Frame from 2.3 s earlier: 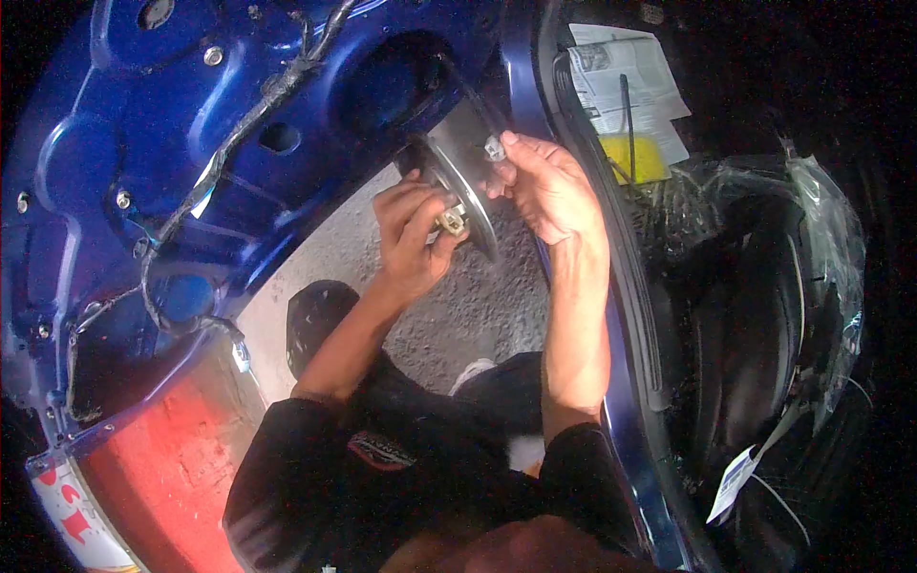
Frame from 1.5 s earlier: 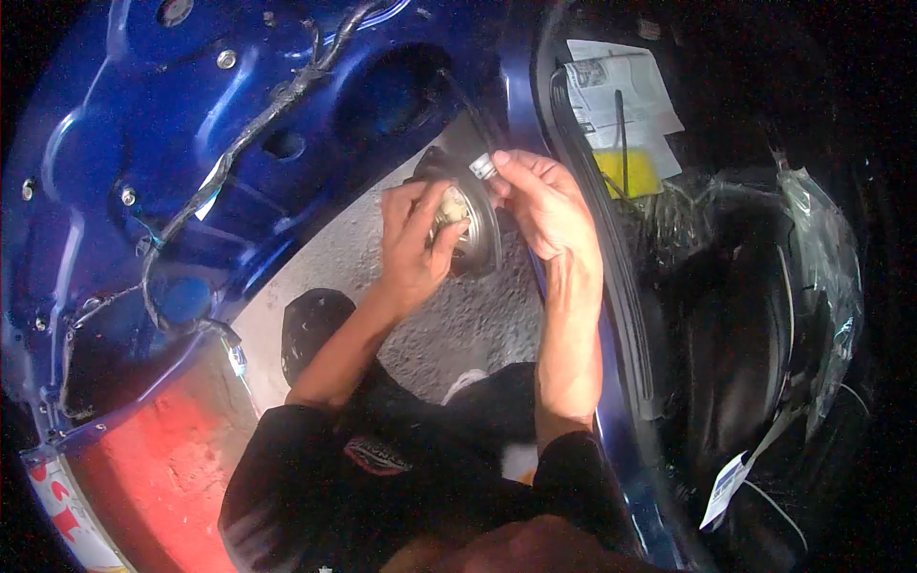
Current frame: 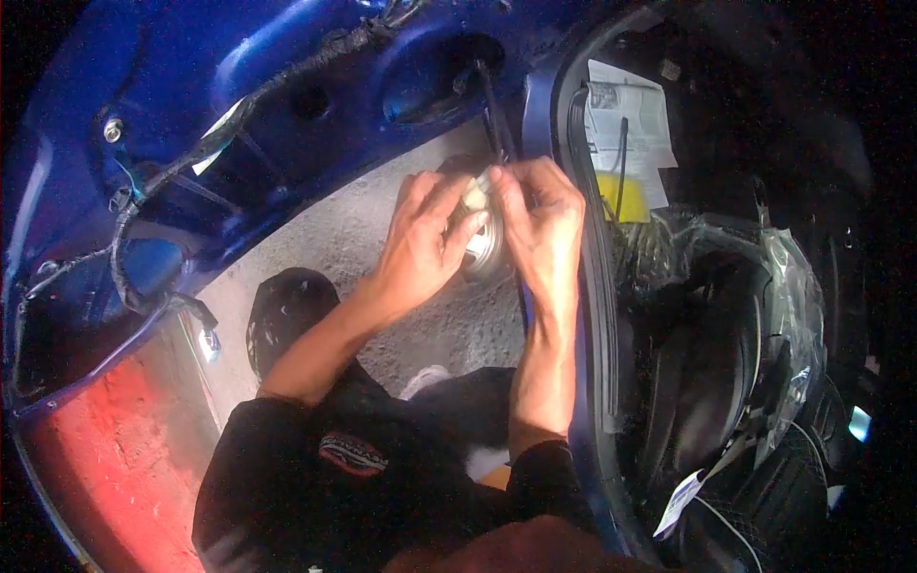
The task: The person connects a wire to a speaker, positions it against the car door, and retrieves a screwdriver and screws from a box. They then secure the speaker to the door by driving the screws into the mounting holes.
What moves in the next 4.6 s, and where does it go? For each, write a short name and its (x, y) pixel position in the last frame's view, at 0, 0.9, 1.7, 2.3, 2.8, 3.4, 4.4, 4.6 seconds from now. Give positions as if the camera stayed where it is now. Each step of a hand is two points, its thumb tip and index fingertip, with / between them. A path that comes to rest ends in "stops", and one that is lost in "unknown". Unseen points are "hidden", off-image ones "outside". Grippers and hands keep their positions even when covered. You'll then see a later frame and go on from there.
round metal speaker: (481, 241) (472, 235) (442, 245) (449, 249) (444, 253) (447, 240) (430, 189) (418, 184)
speaker wire with white connector: (486, 179) (473, 175) (453, 188) (457, 195) (444, 195) (451, 188) (529, 114) (529, 114)
left hand: (478, 219)/(467, 179) (464, 211)/(460, 170) (450, 229)/(434, 198) (453, 235)/(440, 199) (444, 233)/(434, 192) (446, 222)/(434, 189) (403, 158)/(414, 153) (389, 138)/(398, 139)
right hand: (501, 175)/(509, 184) (489, 175)/(500, 175) (473, 197)/(476, 194) (474, 206)/(471, 187) (465, 209)/(457, 187) (497, 194)/(492, 174) (507, 192)/(477, 182) (499, 194)/(475, 183)

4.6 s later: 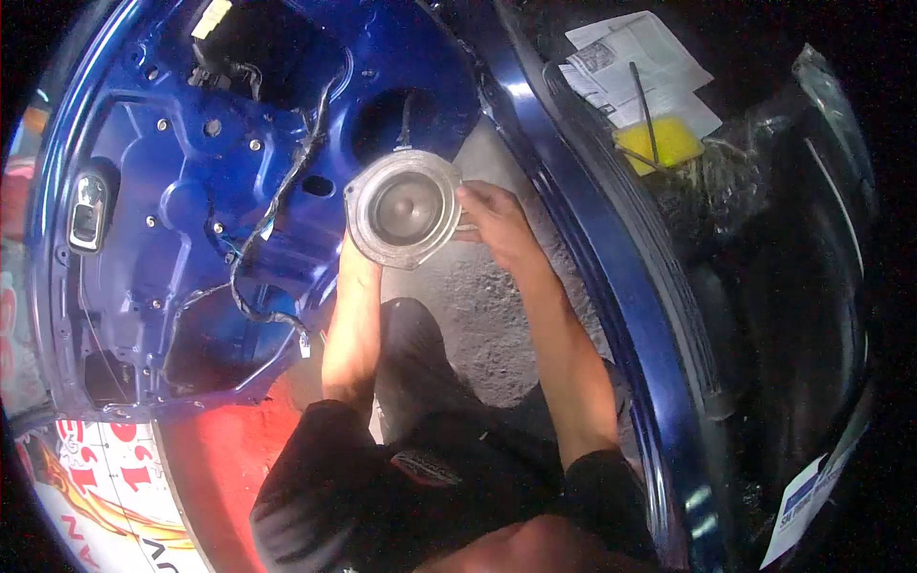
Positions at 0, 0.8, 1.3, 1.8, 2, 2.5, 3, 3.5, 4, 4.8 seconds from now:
round metal speaker: (405, 208) (401, 184) (402, 171) (412, 175) (415, 179) (421, 180) (412, 161) (400, 144) (402, 142) (398, 133)
left hand: (371, 187)/(390, 184) (355, 189)/(353, 168) (374, 173)/(348, 147) (431, 109)/(401, 125) (447, 103)/(413, 125) (374, 166)/(360, 152) (368, 192)/(359, 183) (352, 158)/(346, 149) (354, 151)/(347, 143) (374, 186)/(368, 190)
right hand: (461, 188)/(453, 189) (449, 168)/(448, 174) (447, 155)/(439, 159) (453, 157)/(445, 154) (460, 160)/(449, 161) (466, 161)/(454, 158) (459, 151)/(448, 152) (445, 141)/(437, 140) (447, 139)/(436, 144) (441, 140)/(437, 152)

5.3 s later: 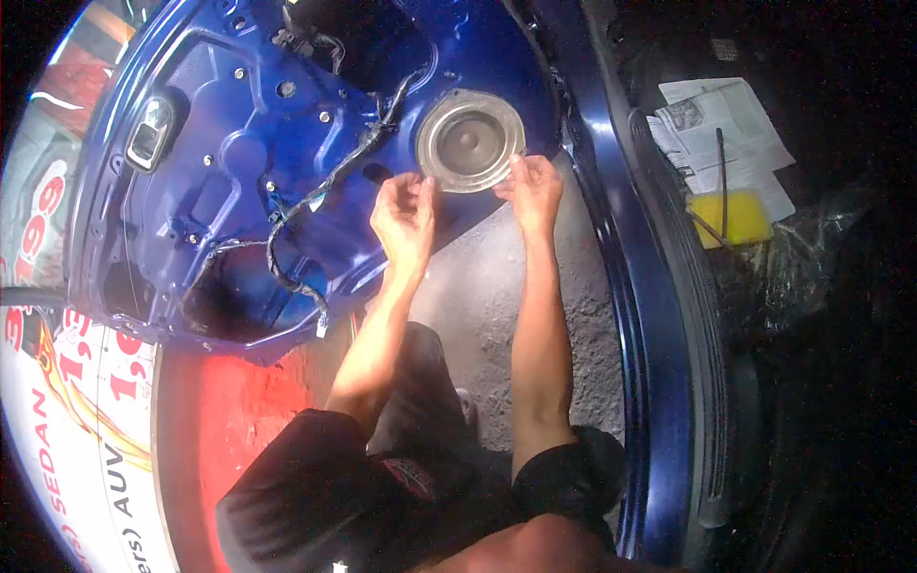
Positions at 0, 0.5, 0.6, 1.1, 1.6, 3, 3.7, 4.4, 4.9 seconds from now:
left hand: (426, 179)/(421, 185) (431, 185)/(427, 192) (433, 185)/(420, 179) (425, 162)/(417, 152) (426, 165)/(417, 153) (440, 187)/(429, 188) (446, 200)/(439, 201) (552, 306)/(559, 290) (563, 350)/(575, 337)
right hand: (513, 153)/(513, 164) (516, 147)/(519, 156) (514, 149)/(519, 156) (520, 153)/(519, 158) (520, 153)/(519, 159) (518, 142)/(530, 152) (520, 143)/(534, 154) (522, 113)/(512, 120) (411, 175)/(429, 175)

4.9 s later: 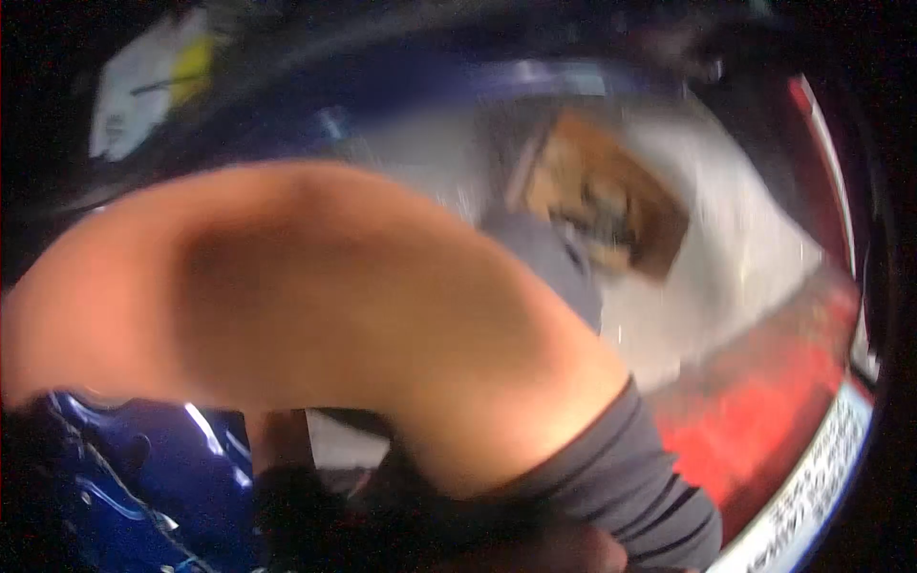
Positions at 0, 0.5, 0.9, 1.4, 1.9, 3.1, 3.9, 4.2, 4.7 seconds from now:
left hand: (325, 228)/(313, 219) (311, 246)/(301, 235) (368, 249)/(359, 245) (389, 105)/(375, 127) unknown
right hand: (75, 393)/(78, 375) (269, 504)/(268, 461) (298, 521)/(290, 468) unknown

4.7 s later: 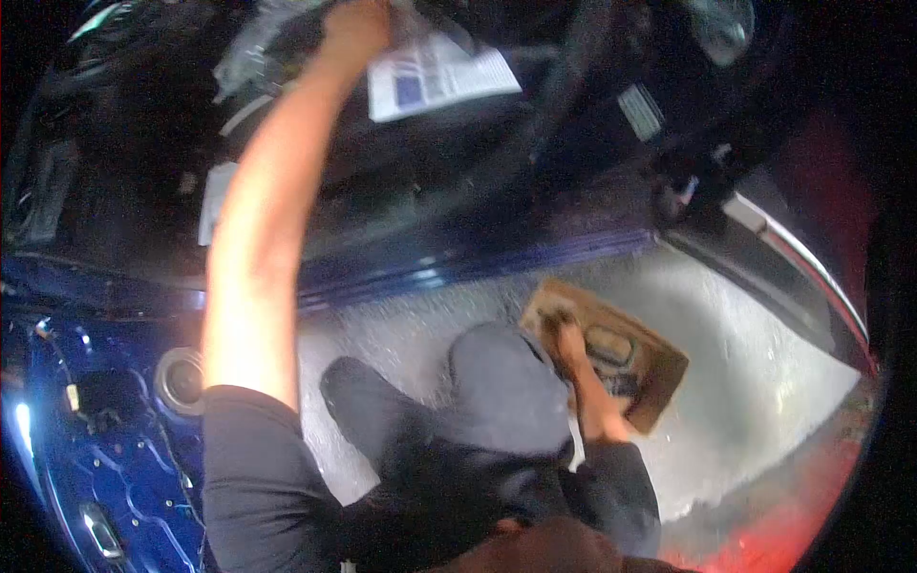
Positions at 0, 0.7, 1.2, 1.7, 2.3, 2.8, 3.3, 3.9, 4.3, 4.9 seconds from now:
yellow-handled screwdriver: hidden hidden hidden hidden hidden (282, 306) (286, 342) (264, 383) stops
left hand: (401, 25)/(378, 18) (418, 39)/(406, 25) (425, 34)/(418, 21) (406, 21)/(400, 11) (333, 74)/(318, 68) (296, 321)/(312, 326) (297, 348)/(306, 342) (256, 376)/(268, 351) (260, 380)/(275, 354) (261, 373)/(266, 368)
right hand: (548, 332)/(548, 317) (582, 337)/(581, 332) (577, 324)/(571, 321) (567, 321)/(559, 331) (566, 299)/(562, 311) (347, 322)/(372, 322) (282, 396)/(278, 379) (255, 360)/(239, 357) (282, 391)/(277, 384) (262, 377)/(262, 375)

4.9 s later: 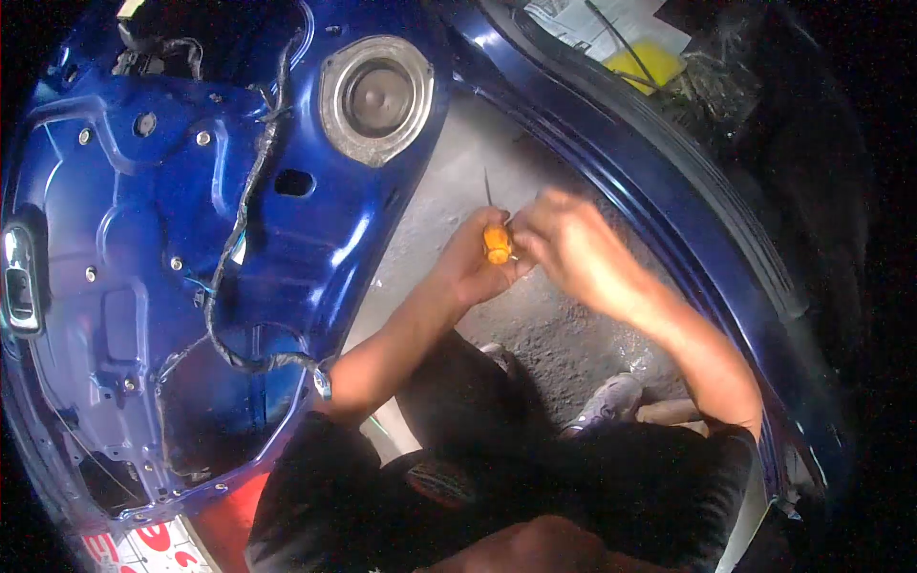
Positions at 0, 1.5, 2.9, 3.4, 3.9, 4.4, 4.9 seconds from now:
yellow-handled screwdriver: (494, 233) (479, 204) (492, 197) (501, 196) (499, 194) (494, 201) (492, 200)
left hand: (502, 212)/(518, 215) (489, 230)/(485, 238) (494, 225)/(497, 226) (495, 216)/(495, 226) (497, 215)/(492, 230) (503, 223)/(495, 234) (502, 219)/(496, 237)
right hand: (530, 243)/(530, 239) (374, 170)/(375, 167) (372, 173)/(377, 168) (392, 180)/(387, 171) (380, 173)/(382, 166) (382, 170)/(383, 157) (376, 171)/(373, 163)

